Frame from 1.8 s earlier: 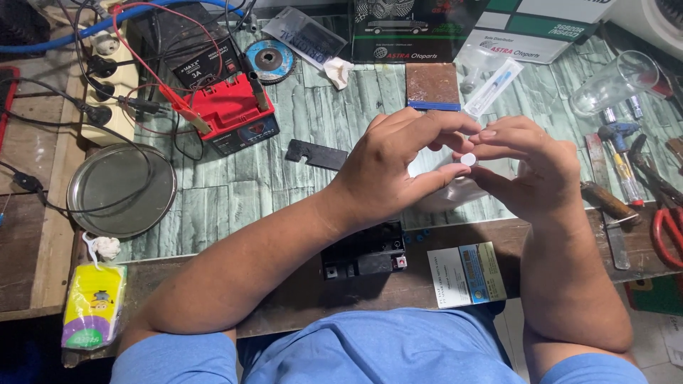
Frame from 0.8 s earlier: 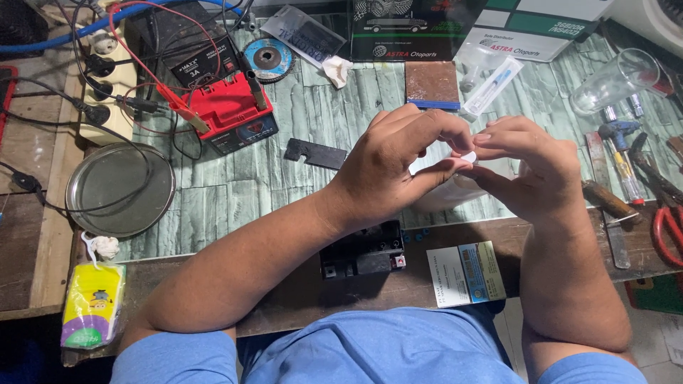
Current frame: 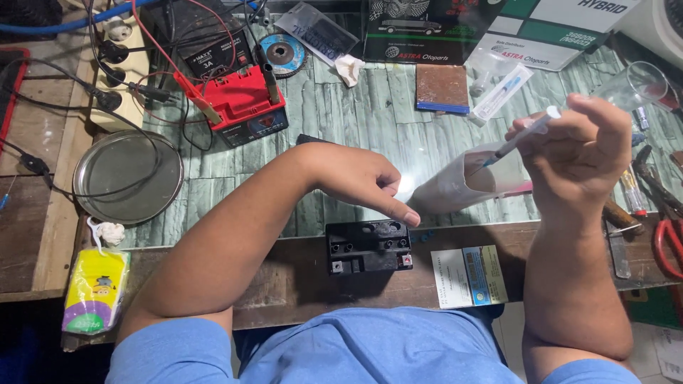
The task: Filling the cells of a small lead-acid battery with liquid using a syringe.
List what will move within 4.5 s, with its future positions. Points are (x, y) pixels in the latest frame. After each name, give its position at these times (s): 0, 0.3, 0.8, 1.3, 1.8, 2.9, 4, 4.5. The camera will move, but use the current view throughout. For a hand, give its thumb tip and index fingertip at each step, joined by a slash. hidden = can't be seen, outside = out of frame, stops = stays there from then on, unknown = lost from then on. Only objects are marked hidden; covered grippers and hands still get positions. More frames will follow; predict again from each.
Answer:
clear syringe with blue needle hub: (521, 138) (533, 134) (561, 122) (584, 199) (418, 239) (408, 242) (402, 245) (414, 241)
left hand: (417, 220)/(374, 198) (407, 228)/(374, 200) (406, 227)/(374, 200) (406, 226)/(377, 198) (407, 227)/(379, 201) (409, 225)/(382, 210) (410, 227)/(379, 200) (408, 228)/(379, 204)
right hand: (522, 148)/(573, 105) (536, 129)/(581, 106) (569, 123)/(601, 100) (612, 200)/(594, 189) (427, 242)/(468, 242) (411, 245)/(451, 245) (421, 246)/(447, 249) (435, 244)/(469, 245)

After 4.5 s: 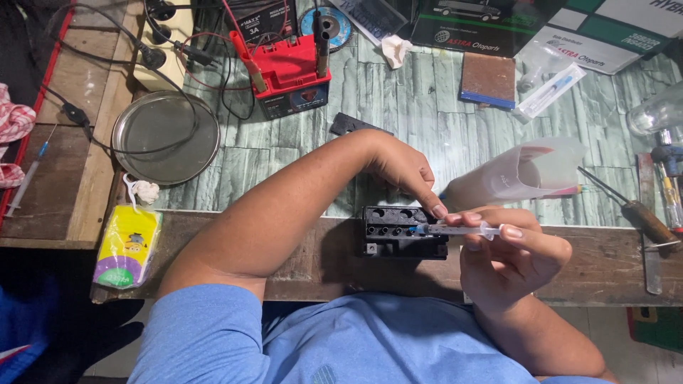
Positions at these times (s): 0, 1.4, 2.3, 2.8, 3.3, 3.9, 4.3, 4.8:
clear syringe with blue needle hub: (457, 229) (549, 146) (537, 138) (538, 137) (538, 141) (543, 140) (543, 139) (574, 140)
left hand: (444, 218)/(415, 191) (536, 167)/(550, 142) (527, 157)/(535, 142) (535, 158)/(534, 144) (531, 159)/(534, 143) (540, 160)/(541, 144) (536, 159)/(533, 145) (526, 143)/(537, 106)
right hand: (478, 235)/(517, 239) (550, 155)/(568, 138) (539, 145)/(558, 127) (541, 136)/(560, 127) (551, 135)/(559, 136) (549, 137)/(569, 125) (536, 159)/(551, 120) (575, 134)/(609, 101)

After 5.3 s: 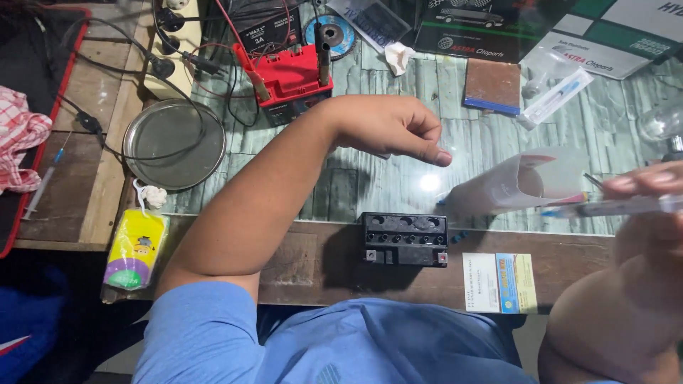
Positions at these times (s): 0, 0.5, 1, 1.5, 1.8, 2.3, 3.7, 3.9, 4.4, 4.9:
clear syringe with blue needle hub: (617, 207) (456, 222) (436, 224) (433, 227) (430, 228) (431, 228) (671, 198) (677, 190) (645, 144) (551, 116)
translucent cut plastic bottle: (519, 182) (519, 182) (519, 182) (519, 182) (519, 182) (519, 182) (523, 174) (504, 157) (440, 143) (410, 159)
left hand: (448, 161)/(410, 150) (426, 215)/(408, 194) (429, 213)/(409, 195) (430, 213)/(410, 194) (428, 213)/(411, 194) (428, 214)/(409, 193) (502, 207)/(542, 160) (488, 196)/(527, 137) (429, 184)/(459, 119) (402, 200)/(430, 136)
right hand: (645, 220)/(659, 191) (472, 228)/(503, 210) (449, 230)/(474, 216) (449, 230)/(469, 222) (447, 230)/(464, 224) (450, 231)/(466, 225) outside outside outside (590, 98)/(630, 84)

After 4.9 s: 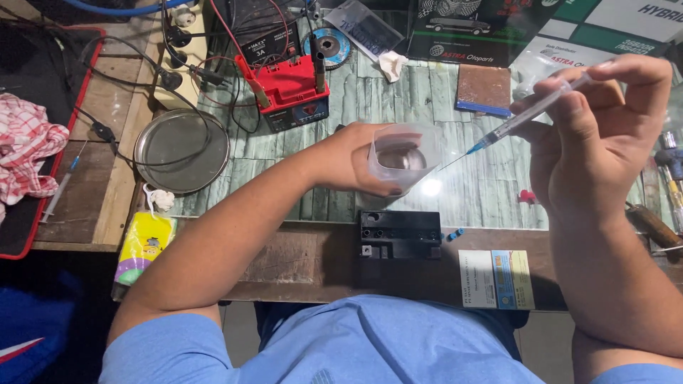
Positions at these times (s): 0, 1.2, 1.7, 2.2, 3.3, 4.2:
clear syringe with blue needle hub: (530, 112) (420, 149) (424, 147) (426, 146) (428, 145) (430, 142)
translucent cut plastic bottle: (402, 158) (393, 176) stops
left hand: (396, 197)/(422, 137) (418, 163)/(427, 144) (410, 159)/(427, 137) (412, 157)/(426, 141) stops
right hand: (563, 94)/(600, 80) (428, 158)/(435, 144) (432, 154)/(437, 143) (442, 160)/(445, 134) (440, 149)/(455, 145) (437, 152)/(456, 128)

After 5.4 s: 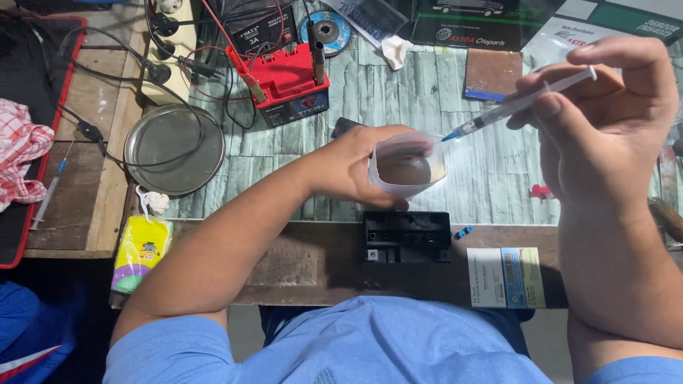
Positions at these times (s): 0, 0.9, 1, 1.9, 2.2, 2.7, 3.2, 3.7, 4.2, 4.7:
clear syringe with blue needle hub: (516, 105) (475, 199) (472, 204) (465, 229) (464, 229) (464, 235) stops
translucent cut plastic bottle: (406, 167) (376, 160) stops
left hand: (401, 205)/(432, 146) (379, 200)/(398, 146) (380, 198)/(395, 136) (392, 197)/(391, 130) (394, 202)/(390, 130) (356, 185)/(384, 128) (334, 141)/(378, 149) (336, 140)/(378, 150) (337, 139)/(377, 150) (343, 171)/(371, 160)
right hand: (543, 99)/(579, 61) (499, 192)/(528, 179) (495, 202)/(532, 189) (483, 232)/(528, 230) (481, 235)/(524, 230) (467, 241)/(525, 237) (477, 237)/(528, 237) (480, 238)/(523, 240) (480, 240)/(516, 241) (479, 241)/(517, 241)

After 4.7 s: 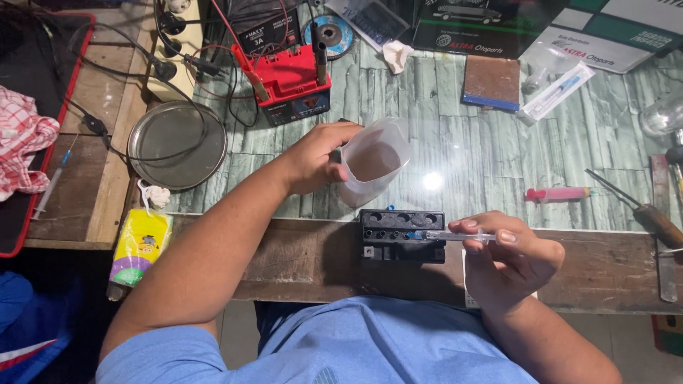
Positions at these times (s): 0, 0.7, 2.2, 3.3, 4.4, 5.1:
clear syringe with blue needle hub: (457, 237) (508, 221) (656, 223) (513, 148) (487, 149) (484, 146)
translucent cut plastic bottle: (374, 161) (376, 160) (469, 168) (492, 173) stops
left hand: (340, 169)/(369, 161) (375, 203)/(373, 160) (441, 203)/(478, 157) (430, 191)/(498, 120) (491, 143)/(491, 129) (489, 136)/(487, 123)
right hand: (472, 242)/(508, 242) (529, 225)/(570, 226) outside (512, 154)/(549, 115) (484, 164)/(509, 136) (482, 164)/(506, 138)

